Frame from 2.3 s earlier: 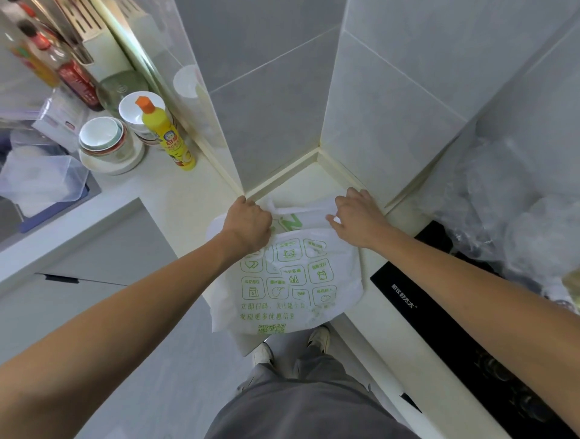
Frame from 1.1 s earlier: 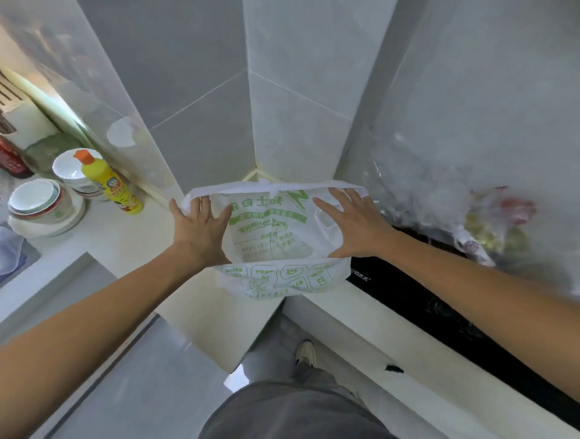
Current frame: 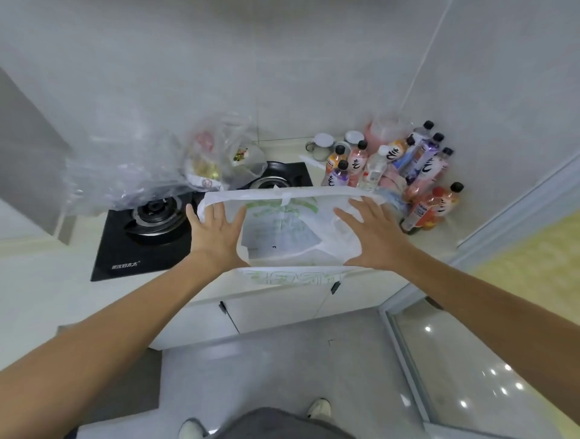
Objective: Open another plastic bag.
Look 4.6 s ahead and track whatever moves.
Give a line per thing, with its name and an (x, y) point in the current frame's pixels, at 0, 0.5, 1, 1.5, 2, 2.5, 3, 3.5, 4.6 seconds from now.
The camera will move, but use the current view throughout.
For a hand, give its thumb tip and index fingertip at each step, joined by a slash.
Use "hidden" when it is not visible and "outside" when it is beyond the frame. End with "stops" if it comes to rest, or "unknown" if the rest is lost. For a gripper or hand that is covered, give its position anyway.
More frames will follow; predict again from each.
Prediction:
white plastic bag with green print: (295, 235) (306, 238) (296, 248) (299, 245) (308, 242) (306, 244) (309, 244) stops
left hand: (254, 264)/(242, 202) (279, 264)/(265, 234) (275, 269)/(266, 238) (280, 261)/(261, 247) (283, 252)/(277, 235) (294, 250)/(284, 249) (292, 263)/(265, 240) (272, 240)/(286, 234) (291, 253)/(268, 231)
right hand: (344, 265)/(339, 208) (357, 260)/(344, 218) (339, 263)/(324, 229) (340, 250)/(337, 230) (347, 237)/(338, 219) (345, 252)/(329, 234) (352, 245)/(341, 218) (358, 219)/(352, 221) (355, 248)/(345, 217)

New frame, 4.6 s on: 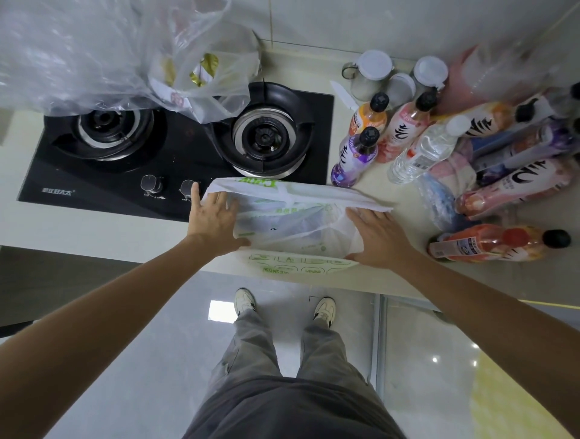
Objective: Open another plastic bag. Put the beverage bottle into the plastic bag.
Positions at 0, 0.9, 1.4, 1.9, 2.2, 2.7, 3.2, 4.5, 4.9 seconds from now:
white plastic bag with green print: (295, 226) (297, 237) (295, 233) (292, 228) (297, 224) (305, 235) stops
purple drink bottle: (354, 158) (354, 158) (354, 158) (354, 158) (354, 158) (354, 158) (359, 160) (339, 175) (325, 193)
clear water bottle with white cap: (426, 150) (426, 150) (426, 150) (426, 150) (426, 150) (426, 150) (421, 158) (407, 178) (371, 216)
left hand: (251, 242)/(232, 200) (247, 272)/(234, 228) (241, 256)/(237, 225) (239, 257)/(245, 193) (250, 249)/(252, 192) (332, 181)/(322, 139) (380, 150)/(380, 125) (370, 148)/(354, 133) (345, 180)/(338, 163)
right hand: (342, 260)/(351, 208) (345, 268)/(346, 214) (352, 246)/(353, 213) (347, 259)/(349, 197) (348, 253)/(353, 200) (377, 201)/(385, 165) (443, 146)/(463, 119) (433, 145)/(455, 146) (381, 203)/(401, 204)

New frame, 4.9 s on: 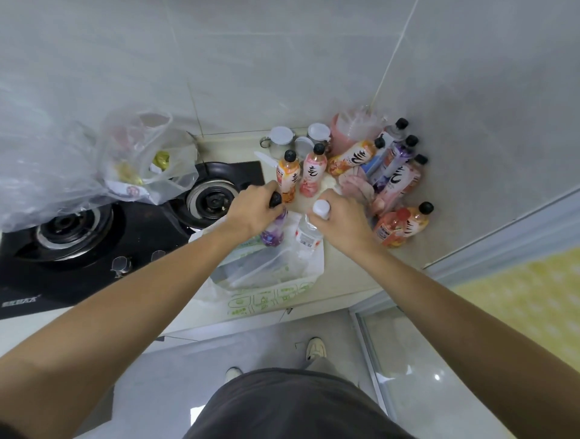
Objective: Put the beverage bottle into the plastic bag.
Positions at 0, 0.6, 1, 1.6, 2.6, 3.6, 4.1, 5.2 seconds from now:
purple drink bottle: (274, 224) (303, 216) (341, 201) (344, 201) (347, 199) (352, 193) stops
clear water bottle with white cap: (311, 230) (321, 241) (353, 226) (356, 225) (351, 219) (349, 226) stops
orange drink bottle with black cap: (288, 176) (288, 176) (288, 176) (288, 176) (288, 176) (295, 177) (297, 171) (298, 205)
pink drink bottle with black cap: (314, 170) (314, 170) (314, 170) (314, 170) (314, 170) (314, 173) (313, 166) (314, 202)
left hand: (283, 206)/(275, 197) (308, 200)/(305, 191) (345, 188)/(343, 178) (350, 189)/(350, 177) (347, 187)/(351, 176) (299, 159)/(288, 155) (300, 150)/(289, 147) (304, 187)/(294, 185)
right hand: (309, 212)/(322, 209) (321, 225)/(336, 223) (358, 209)/(370, 211) (361, 206)/(375, 206) (354, 195)/(369, 197) (316, 151)/(319, 147) (316, 144)/(320, 135) (313, 184)/(322, 174)

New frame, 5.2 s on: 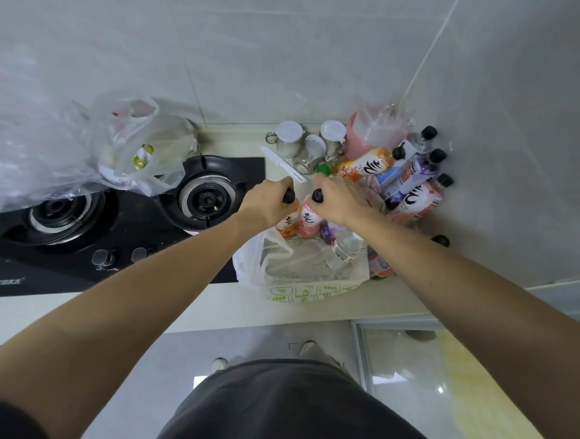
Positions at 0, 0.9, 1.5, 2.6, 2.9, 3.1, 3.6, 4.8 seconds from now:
white plastic bag with green print: (299, 261) (299, 261) (299, 261) (299, 261) (299, 261) (299, 261) (299, 261) (303, 274)
orange drink bottle with black cap: (288, 220) (287, 207) stops
pink drink bottle with black cap: (311, 215) (313, 208) (314, 204) stops
red drink bottle with red cap: (381, 266) (381, 266) (387, 256) (315, 266) (295, 251) (291, 239) stops
orange drink bottle with black cap: (435, 244) (435, 244) (432, 266) (364, 282) (329, 259) (320, 247) (317, 242) (320, 238)
left hand: (296, 201)/(285, 196) (369, 223)/(364, 200) (416, 257)/(401, 245) (334, 258)/(318, 254) (311, 239)/(291, 235) (300, 227)/(287, 219) (298, 232)/(289, 220) (287, 295)/(281, 289)
right hand: (308, 198)/(320, 187) (380, 203)/(389, 207) (433, 248)/(442, 239) (368, 258)/(384, 257) (330, 235)/(343, 231) (321, 225)/(330, 217) (321, 226)/(324, 216) (334, 302)/(329, 284)

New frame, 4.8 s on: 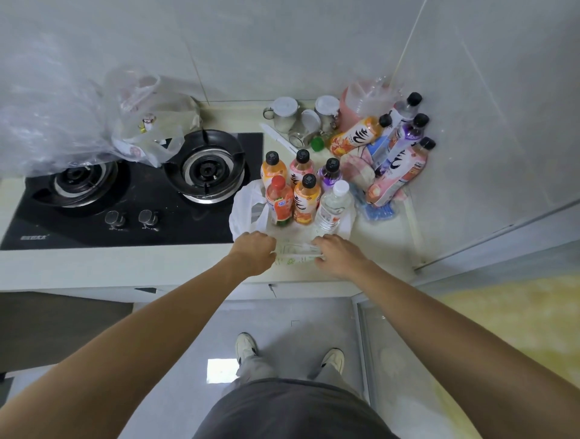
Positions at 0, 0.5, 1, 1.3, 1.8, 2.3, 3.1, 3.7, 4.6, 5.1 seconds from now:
orange drink bottle with black cap: (358, 135) (358, 135) (358, 135) (358, 135) (358, 135) (368, 125) (355, 146) (347, 135) (293, 173) (290, 229)
pink drink bottle with black cap: (398, 173) (398, 173) (398, 173) (398, 173) (398, 173) (395, 176) (388, 176) (393, 167) (355, 189) (319, 233)
left hand: (274, 249)/(269, 246) (272, 257)/(266, 251) (274, 261)/(256, 257) (290, 252)/(275, 241) (348, 204)/(340, 191) (392, 142)/(390, 130) (386, 138)/(389, 127) (356, 110)/(359, 99) (321, 136)/(297, 132) (298, 218)/(284, 206)
right hand: (317, 258)/(315, 243) (322, 262)/(325, 267) (320, 261)/(335, 267) (324, 251)/(328, 245) (372, 205)/(372, 201) (418, 155)/(428, 144) (411, 141)/(423, 137) (408, 132)/(419, 139) (367, 149)/(386, 157) (312, 216)/(327, 214)

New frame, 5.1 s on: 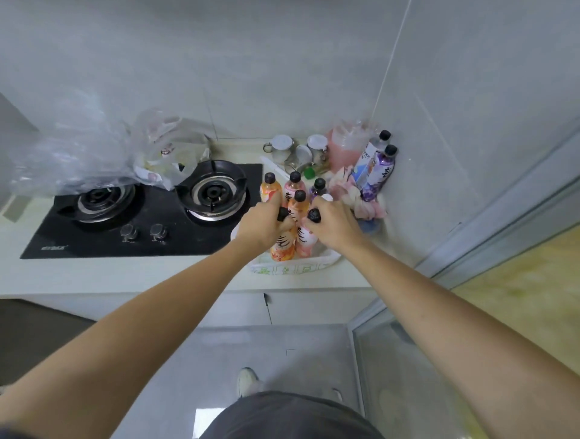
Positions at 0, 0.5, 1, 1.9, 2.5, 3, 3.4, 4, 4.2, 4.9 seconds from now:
white plastic bag with green print: (290, 255) (290, 255) (290, 255) (290, 255) (275, 247) (279, 259) (273, 250) (265, 244) stops
left hand: (289, 220)/(278, 210) (281, 221)/(277, 211) (289, 206)/(282, 197) (365, 142)/(364, 133) (252, 182)/(251, 182) (260, 250)/(265, 239) (246, 247)/(236, 227) (230, 242)/(223, 219) (228, 232)/(247, 215) (233, 250)/(225, 230)
right hand: (300, 217)/(313, 215) (300, 227)/(304, 216) (315, 201)/(323, 203) (375, 148)/(383, 141) (262, 191)/(266, 187) (264, 218)/(265, 210) (262, 223)/(264, 212) (261, 223)/(264, 211) (262, 224)/(264, 212) (266, 225)/(267, 213)

